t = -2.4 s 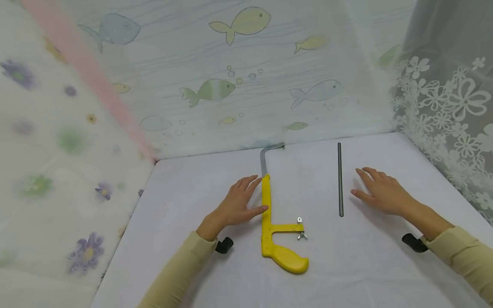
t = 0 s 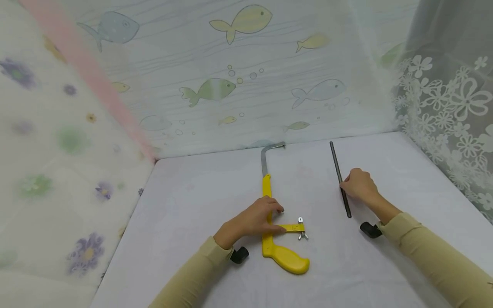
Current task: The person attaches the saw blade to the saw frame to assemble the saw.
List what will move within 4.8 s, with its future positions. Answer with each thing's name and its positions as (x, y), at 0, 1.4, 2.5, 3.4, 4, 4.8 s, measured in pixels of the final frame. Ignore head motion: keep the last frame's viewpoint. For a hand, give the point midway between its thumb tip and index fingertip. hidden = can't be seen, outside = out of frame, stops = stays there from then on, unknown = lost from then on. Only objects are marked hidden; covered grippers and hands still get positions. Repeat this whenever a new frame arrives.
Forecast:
thin gray metal saw blade: (340, 180) (339, 179) (332, 181) (322, 181) (315, 181) (306, 180)
left hand: (282, 223) (290, 230) stops
right hand: (343, 185) (341, 184) (332, 186) (321, 187) (314, 187) (306, 186)

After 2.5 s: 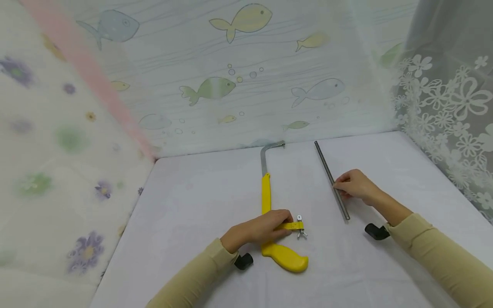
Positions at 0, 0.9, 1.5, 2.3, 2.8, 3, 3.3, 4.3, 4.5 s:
thin gray metal saw blade: (332, 181) (322, 180) (315, 180) (306, 179) (302, 179) (301, 179) (300, 179) (295, 180) (294, 181)
right hand: (332, 186) (321, 186) (314, 186) (306, 185) (302, 185) (301, 184) (300, 185) (296, 187) (295, 188)

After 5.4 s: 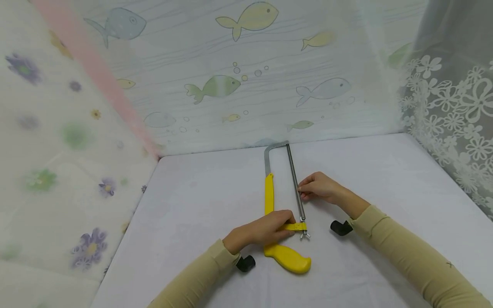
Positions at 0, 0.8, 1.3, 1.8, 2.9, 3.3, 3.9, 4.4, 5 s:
right hand: (296, 189) (297, 190) (304, 205) (308, 232) (310, 242) (306, 242) (306, 243) (311, 240) (307, 243)

